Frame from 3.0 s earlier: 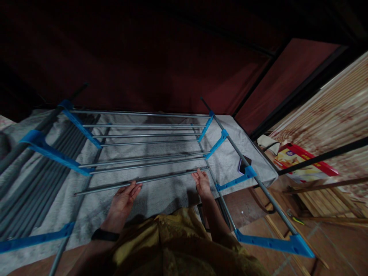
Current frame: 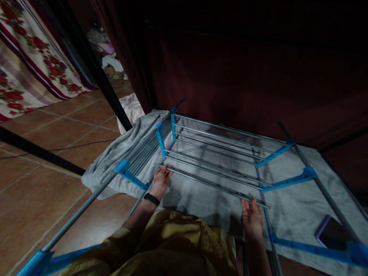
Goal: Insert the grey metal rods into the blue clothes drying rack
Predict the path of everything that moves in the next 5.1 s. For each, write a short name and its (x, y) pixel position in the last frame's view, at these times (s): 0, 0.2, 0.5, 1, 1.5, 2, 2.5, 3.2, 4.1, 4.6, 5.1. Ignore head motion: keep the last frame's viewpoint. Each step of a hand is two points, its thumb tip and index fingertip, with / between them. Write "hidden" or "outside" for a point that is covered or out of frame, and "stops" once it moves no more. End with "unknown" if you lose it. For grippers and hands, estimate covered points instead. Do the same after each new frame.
grey metal rod: (204, 183) (204, 183) (204, 183) (206, 183) (207, 182) (204, 177) (206, 176) (200, 171) (198, 168) (195, 166) (193, 164)
left hand: (168, 166)/(166, 166) (167, 165)/(164, 166) (166, 165)/(165, 166) (169, 168)/(169, 167) (182, 171)/(178, 171) (186, 164)/(182, 165) (197, 168)/(193, 165) (198, 165)/(192, 161) (204, 166)/(201, 166) (204, 168)/(199, 168) (203, 166)/(198, 164)

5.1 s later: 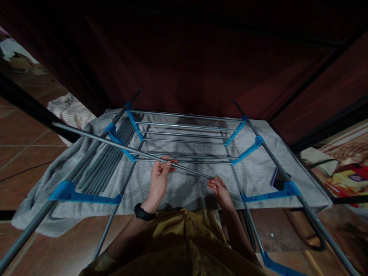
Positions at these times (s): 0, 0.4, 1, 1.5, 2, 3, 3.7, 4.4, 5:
grey metal rod: (164, 161) (164, 161) (160, 159) (156, 151) (155, 149) (159, 136) (161, 127) (168, 119) (194, 121)
left hand: (172, 161)/(168, 160) (171, 161)/(168, 160) (177, 164)/(172, 159) (182, 168)/(176, 162) (183, 170)/(177, 165) (187, 179)/(182, 172) (187, 179)/(183, 171) (182, 179)/(182, 170) (162, 174)/(165, 168)
right hand: (213, 175)/(214, 180) (211, 179)/(211, 180) (207, 181)/(206, 183) (198, 188)/(199, 188) (193, 191)/(194, 190) (184, 191)/(183, 191) (181, 191)/(183, 192) (184, 187)/(182, 186) (204, 170)/(202, 170)

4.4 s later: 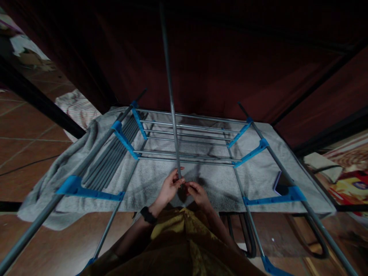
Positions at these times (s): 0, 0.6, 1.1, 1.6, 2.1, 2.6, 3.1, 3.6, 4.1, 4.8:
grey metal rod: (173, 119) (199, 122) (206, 163) (199, 168) (192, 173) (194, 175) stops
left hand: (185, 179)/(184, 170) (165, 173)/(168, 167) (155, 179)/(163, 171) unknown
right hand: (186, 187)/(184, 186) (207, 171)/(205, 171) (211, 171)/(210, 169) (216, 170)/(216, 168) (226, 172)/(226, 173) (225, 174)/(226, 180) (224, 177)/(226, 181) (225, 177)/(225, 178) (227, 177)/(227, 176) (228, 176)/(227, 177)

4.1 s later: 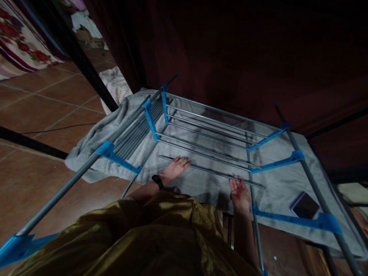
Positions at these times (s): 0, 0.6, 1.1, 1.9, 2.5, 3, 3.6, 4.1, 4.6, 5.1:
grey metal rod: (209, 170) (208, 170) (205, 167) (206, 165) (211, 164) (205, 164) (201, 167) (198, 165) stops
left hand: (182, 166)/(190, 165) (179, 165)/(187, 162) (169, 159)/(171, 159) unknown
right hand: (240, 180)/(240, 179) (241, 179)/(240, 180) (240, 177)/(240, 179) (247, 173)/(244, 177) (249, 172)/(245, 179) (250, 177)/(248, 178) (243, 183)/(243, 183) (238, 184)/(239, 183) (243, 184)/(243, 184) (243, 185)/(244, 185)

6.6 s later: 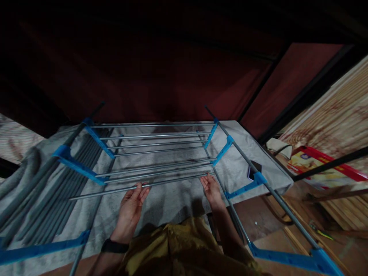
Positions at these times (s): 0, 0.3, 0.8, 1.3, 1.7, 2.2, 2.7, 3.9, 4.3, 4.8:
grey metal rod: (158, 183) (160, 184) (159, 179) (145, 174) (136, 170) (128, 160) (133, 145) (175, 171) (169, 177) (168, 183)
left hand: (144, 184)/(135, 192) (152, 181)/(146, 186) (157, 177)/(152, 178) (160, 175)/(155, 172) (162, 177)/(158, 173) (166, 182)/(161, 176) (164, 182)/(162, 172) (142, 191)/(134, 194) (132, 195)/(125, 200) (131, 198)/(129, 199)
right hand: (205, 172)/(210, 178) (209, 177)/(213, 181) (209, 182)/(214, 180) (198, 183)/(199, 184) (187, 186)/(190, 187) (175, 188)/(176, 193) (172, 193)/(172, 195) (189, 176)/(190, 174) (196, 172)/(198, 169) (207, 169)/(210, 170)

